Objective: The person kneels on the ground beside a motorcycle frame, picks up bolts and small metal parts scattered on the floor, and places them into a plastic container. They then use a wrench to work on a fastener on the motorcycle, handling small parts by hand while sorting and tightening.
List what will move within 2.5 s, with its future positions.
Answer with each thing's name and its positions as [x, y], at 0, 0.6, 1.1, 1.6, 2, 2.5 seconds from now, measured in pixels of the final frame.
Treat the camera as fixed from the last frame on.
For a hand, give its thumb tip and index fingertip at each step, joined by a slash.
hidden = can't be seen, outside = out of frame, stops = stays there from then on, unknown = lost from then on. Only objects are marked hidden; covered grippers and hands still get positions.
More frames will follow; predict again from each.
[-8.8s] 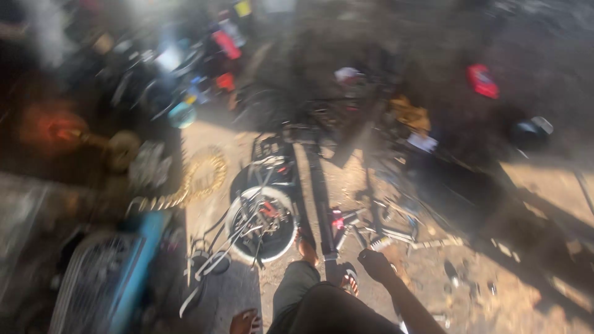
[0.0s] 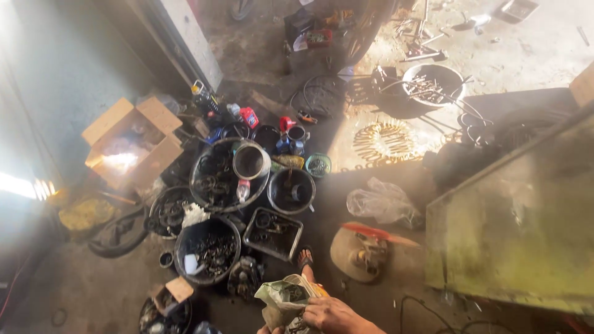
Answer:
beige plastic container of bolts: [295, 320] [279, 186] [314, 117] [386, 38] [404, 38] [427, 19]
crumpled clear plastic bag: [283, 295] [273, 170] [310, 110] [388, 30] [410, 33] [432, 15]
right hand: [313, 324]/[316, 323] [296, 176]/[295, 173] [333, 99]/[334, 97] [396, 31]/[400, 26] [416, 27]/[425, 31] [435, 33]/[442, 34]

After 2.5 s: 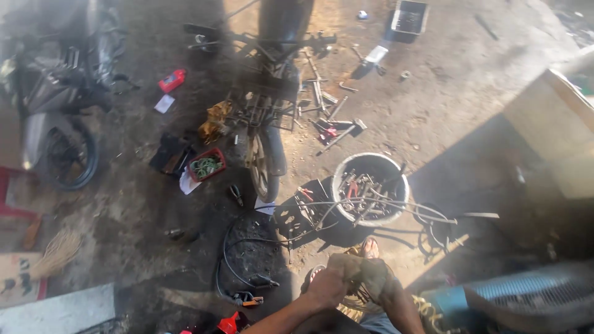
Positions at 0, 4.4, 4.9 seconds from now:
beige plastic container of bolts: [360, 288] [384, 85] [393, 17]
crumpled clear plastic bag: [362, 270] [367, 85] [378, 24]
left hand: [346, 275]/[341, 268] [372, 94]/[380, 100] [387, 31]/[394, 34]

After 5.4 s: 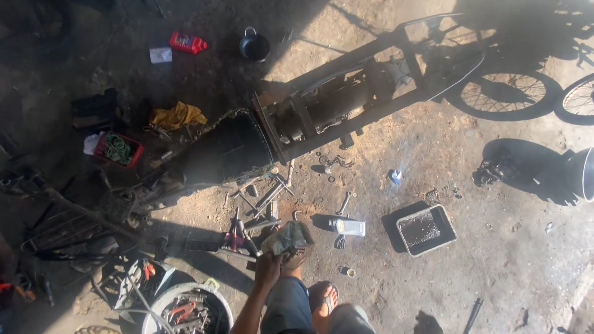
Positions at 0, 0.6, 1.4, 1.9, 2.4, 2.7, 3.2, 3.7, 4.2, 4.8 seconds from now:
beige plastic container of bolts: [292, 248] [309, 225] [299, 201] stops
crumpled clear plastic bag: [284, 238] [302, 196] [293, 182] [301, 192] [303, 189] [303, 189] [303, 190] [306, 190] [311, 187] [303, 189]
left hand: [280, 254]/[276, 259] [302, 232]/[299, 234] [290, 199]/[289, 197] [300, 191]/[300, 189] [304, 196]/[299, 187] [300, 199]/[293, 183] [299, 194]/[295, 187] [306, 193]/[304, 189] [302, 204]/[301, 206] [298, 199]/[299, 196]
right hand: [421, 309]/[418, 310] [375, 229]/[371, 231] [327, 196]/[324, 194] [313, 193]/[307, 185] [315, 190]/[308, 191] [318, 188]/[308, 188] [324, 180]/[322, 183] [325, 184]/[314, 183] [326, 180]/[324, 179] [309, 194]/[305, 185]

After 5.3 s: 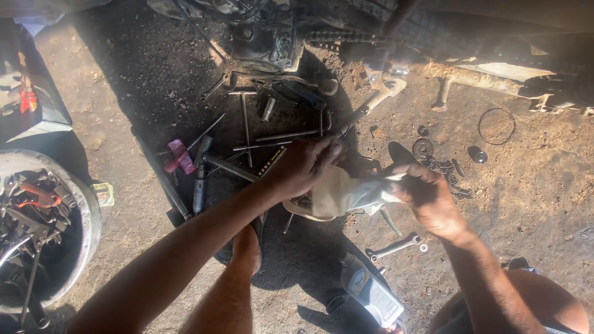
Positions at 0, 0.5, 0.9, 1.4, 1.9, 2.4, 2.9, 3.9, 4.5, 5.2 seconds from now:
beige plastic container of bolts: [311, 197] [321, 192] [322, 196] [319, 200] [319, 204] [319, 211] [335, 210] [335, 206] [318, 195] [320, 198]
crumpled clear plastic bag: [357, 193] [367, 212] [374, 195] stops
left hand: [337, 157]/[343, 151] [324, 184]/[322, 185] [327, 188]/[325, 187] [318, 201]/[325, 193] [319, 201]/[327, 194] [325, 208]/[324, 208] [331, 201]/[346, 190] [338, 216]/[338, 210] [332, 221]/[328, 220] [310, 221]/[312, 219]
right hand: [393, 187]/[387, 176] [372, 223]/[376, 216] [352, 202]/[352, 188] [336, 200]/[338, 175] [344, 198]/[344, 176] [342, 203]/[343, 197] [356, 210]/[362, 205] [345, 202]/[342, 197] [342, 202]/[338, 189] [344, 208]/[339, 194]

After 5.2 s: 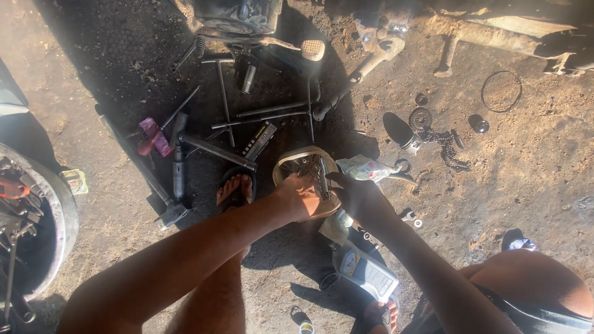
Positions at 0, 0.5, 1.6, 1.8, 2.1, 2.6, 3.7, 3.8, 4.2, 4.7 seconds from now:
beige plastic container of bolts: [306, 182] [301, 183] [304, 178] [302, 180] [301, 162] [305, 179] [302, 186] [300, 188] [303, 190] [309, 191]
silver bolt: hidden hidden hidden hidden [313, 169] [313, 166] [313, 173] [311, 175] [315, 175] [388, 61]
left hand: [299, 202]/[301, 200] [312, 201]/[316, 188] [302, 185]/[303, 183] [304, 210]/[304, 206] [307, 173]/[306, 171] [312, 165]/[314, 163] [294, 176]/[297, 176] [300, 179]/[301, 180] [295, 179]/[297, 177] [298, 182]/[310, 174]
right hand: [333, 192]/[328, 177] [328, 189]/[322, 175] [332, 187]/[325, 175] [327, 188]/[318, 170] [318, 175]/[312, 161] [302, 188]/[302, 179] [302, 194]/[304, 186] [301, 197]/[299, 187] [313, 188]/[317, 178] [394, 71]/[387, 76]

